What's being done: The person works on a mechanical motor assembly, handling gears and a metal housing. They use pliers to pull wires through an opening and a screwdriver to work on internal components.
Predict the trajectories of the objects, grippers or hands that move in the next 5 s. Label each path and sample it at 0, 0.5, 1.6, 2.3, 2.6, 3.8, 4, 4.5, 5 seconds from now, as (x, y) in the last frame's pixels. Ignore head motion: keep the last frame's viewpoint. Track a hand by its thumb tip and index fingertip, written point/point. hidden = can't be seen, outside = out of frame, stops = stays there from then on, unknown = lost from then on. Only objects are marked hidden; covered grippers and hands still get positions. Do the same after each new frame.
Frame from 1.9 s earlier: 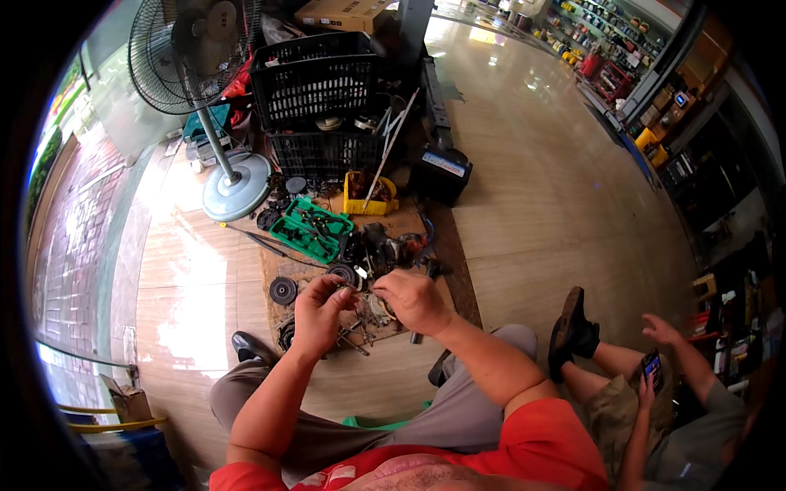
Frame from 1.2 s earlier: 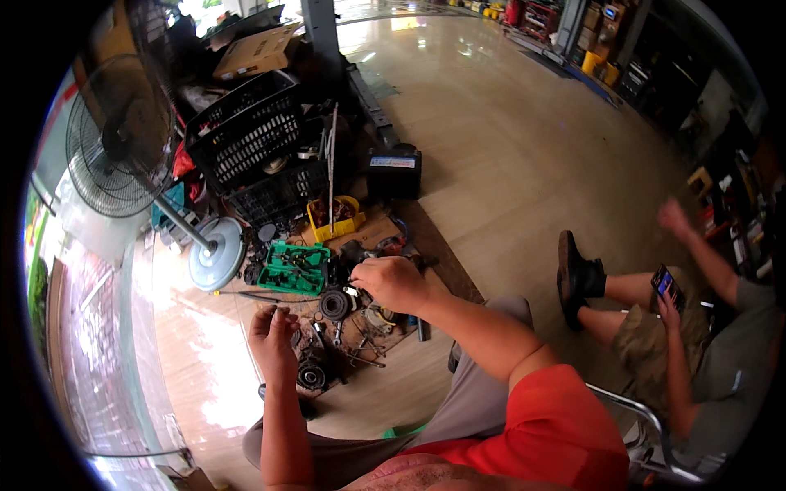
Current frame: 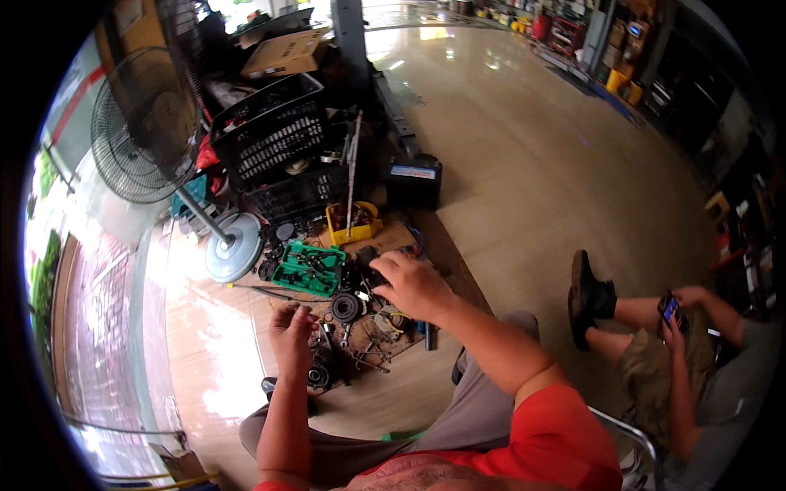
small wire-wound metal part: (302, 308) (337, 319) (345, 309) (313, 302) (306, 300) (345, 306) (348, 308) (348, 309) (336, 307)
left hand: (301, 308)/(296, 305) (342, 322)/(334, 318) (342, 312)/(341, 302) (310, 302)/(313, 297) (303, 300)/(307, 296) (348, 313)/(346, 301) (351, 314)/(349, 303) (348, 314)/(343, 303) (337, 310)/(335, 302)
right hand: (379, 290)/(376, 267) (352, 328)/(338, 308) (359, 311)/(357, 307) (371, 299)/(369, 294) (379, 291)/(378, 286) (354, 324)/(341, 299) (359, 320)/(347, 299) (361, 315)/(355, 304) (359, 312)/(356, 307)

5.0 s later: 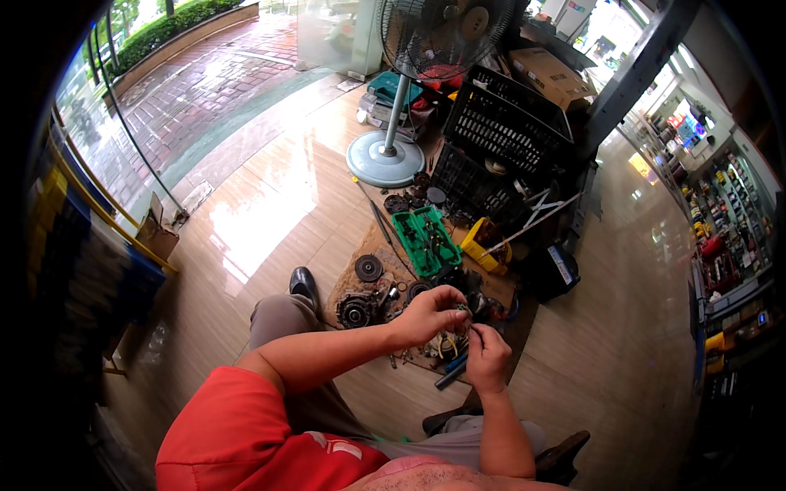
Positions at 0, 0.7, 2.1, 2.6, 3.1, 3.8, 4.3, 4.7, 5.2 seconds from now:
small wire-wound metal part: (463, 311) (447, 280) (456, 316) (455, 321) (460, 328) (457, 325) (464, 331) (465, 327) (449, 287)
left hand: (463, 314)/(466, 306) (444, 282)/(447, 273) (452, 316)/(450, 305) (455, 327)/(454, 314) (454, 336)/(464, 329) (448, 327)/(460, 322) (457, 335)/(468, 329) (460, 327)/(473, 325) (442, 282)/(455, 283)
right hand: (473, 331)/(475, 326) (502, 330)/(505, 327) (457, 333)/(466, 317) (472, 334)/(478, 330) (487, 331)/(493, 329) (492, 329)/(496, 328) (493, 332)/(500, 330) (499, 330)/(506, 328) (490, 331)/(495, 329)

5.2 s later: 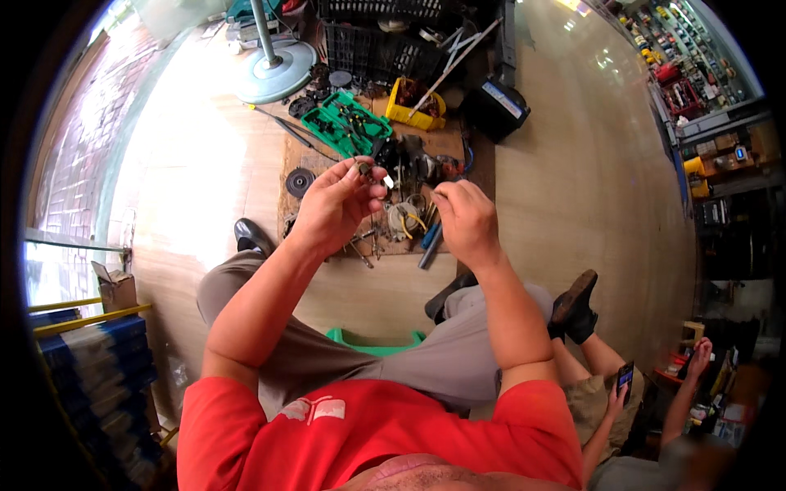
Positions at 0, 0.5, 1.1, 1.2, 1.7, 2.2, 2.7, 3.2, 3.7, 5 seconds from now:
small wire-wound metal part: (364, 168) (371, 177) (398, 203) (396, 204) (389, 200) (372, 179) (341, 156) (332, 147) (324, 142) (316, 140)
left hand: (352, 166)/(369, 160) (365, 180)/(378, 174) (391, 207)/(399, 200) (393, 209)/(400, 201) (384, 200)/(390, 192) (364, 180)/(371, 173) (337, 160)/(346, 152) (329, 152)/(335, 146) (319, 145)/(324, 140) (309, 141)/(316, 138)
right hand: (436, 199)/(440, 194) (428, 202)/(435, 176) (405, 218)/(409, 193) (406, 216)/(408, 193) (404, 215)/(409, 210) (408, 207)/(415, 203) (418, 201)/(425, 198) (433, 196)/(439, 194) (436, 197)/(444, 195) (440, 204)/(446, 199)

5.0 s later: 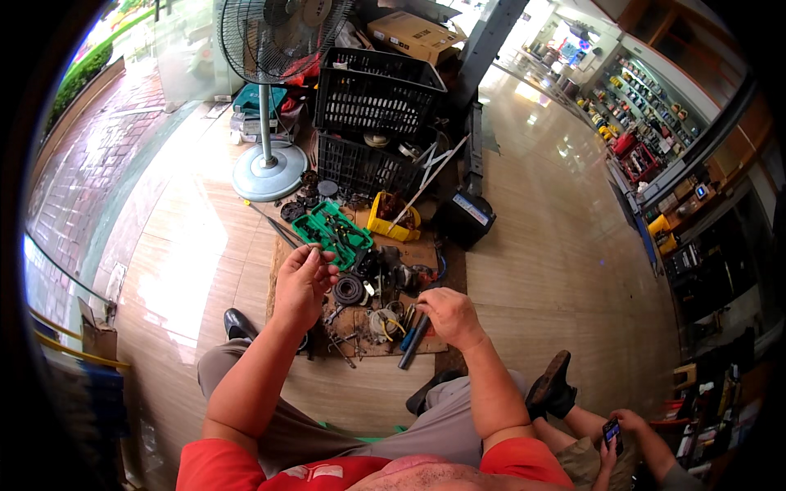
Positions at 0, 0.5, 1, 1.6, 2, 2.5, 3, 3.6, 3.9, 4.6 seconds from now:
small wire-wound metal part: (318, 249) (357, 281) (354, 274) (386, 294) (395, 300) (391, 299) (373, 277) (341, 250) (335, 246) (321, 239)
left hand: (313, 250)/(318, 247) (355, 281)/(357, 274) (356, 278)/(356, 269) (385, 298)/(385, 288) (396, 308)/(400, 295) (393, 302)/(394, 291) (370, 279)/(374, 274) (341, 256)/(344, 252) (333, 251)/(335, 247) (320, 242)/(324, 241)
right hand: (419, 306)/(425, 302) (429, 295)/(436, 279) (475, 287)/(495, 271) (401, 325)/(400, 301) (400, 318)/(399, 295) (404, 311)/(404, 304) (412, 306)/(413, 304) (427, 299)/(428, 294) (437, 291)/(438, 288) (452, 285)/(453, 282)

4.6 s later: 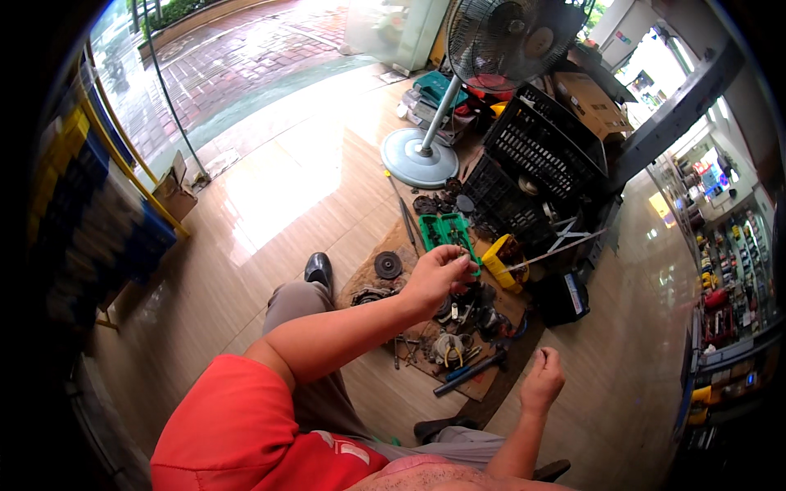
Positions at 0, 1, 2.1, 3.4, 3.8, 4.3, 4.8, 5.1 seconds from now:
small wire-wound metal part: (467, 253) (497, 346) (476, 264) (495, 333) (492, 332) stops
left hand: (466, 255)/(467, 256) (493, 350)/(499, 341) (477, 271)/(478, 264) (494, 341)/(500, 330) (492, 338)/(496, 328) (492, 336)/(493, 323) (492, 338)/(490, 323) (489, 341)/(489, 327)
right hand: (541, 352)/(543, 350) (490, 356)/(495, 345) (518, 355)/(520, 353) (487, 361)/(505, 337) (489, 358)/(497, 344) (491, 358)/(494, 355) (497, 359)/(500, 357) (507, 358)/(510, 356)

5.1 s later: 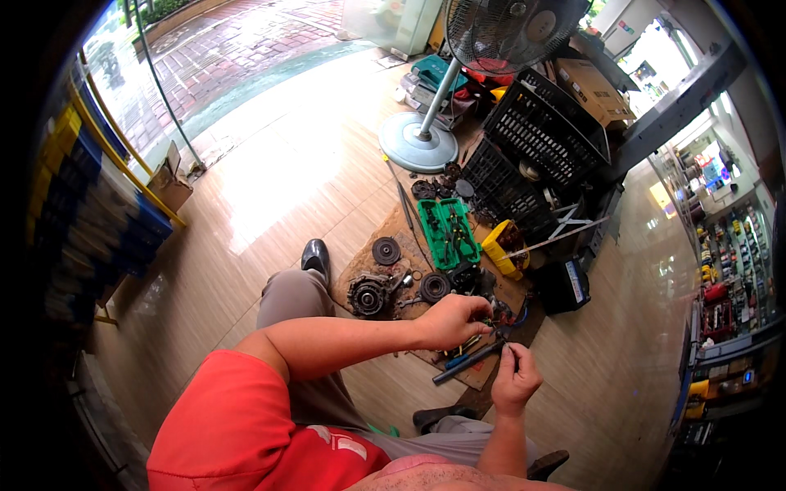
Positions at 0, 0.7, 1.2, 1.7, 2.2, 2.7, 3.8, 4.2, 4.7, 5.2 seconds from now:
small wire-wound metal part: (488, 320) (499, 328) (489, 279) (479, 259) (493, 323) (496, 338) (491, 284) (480, 251) (470, 233) (465, 229)
left hand: (489, 331)/(489, 316) (493, 329)/(501, 330) (483, 276)/(494, 280) (477, 264)/(483, 266) (490, 329)/(495, 324) (492, 344)/(500, 338) (488, 286)/(496, 288) (475, 256)/(486, 257) (465, 236)/(476, 238) (461, 230)/(469, 234)
right hand: (508, 349)/(510, 347) (530, 345)/(531, 344) (509, 345)/(510, 344) (533, 352)/(544, 343) (513, 347)/(525, 326) (490, 347)/(496, 328) (514, 345)/(516, 344) (532, 345)/(534, 344) (551, 346)/(552, 346) (541, 349)/(545, 348)

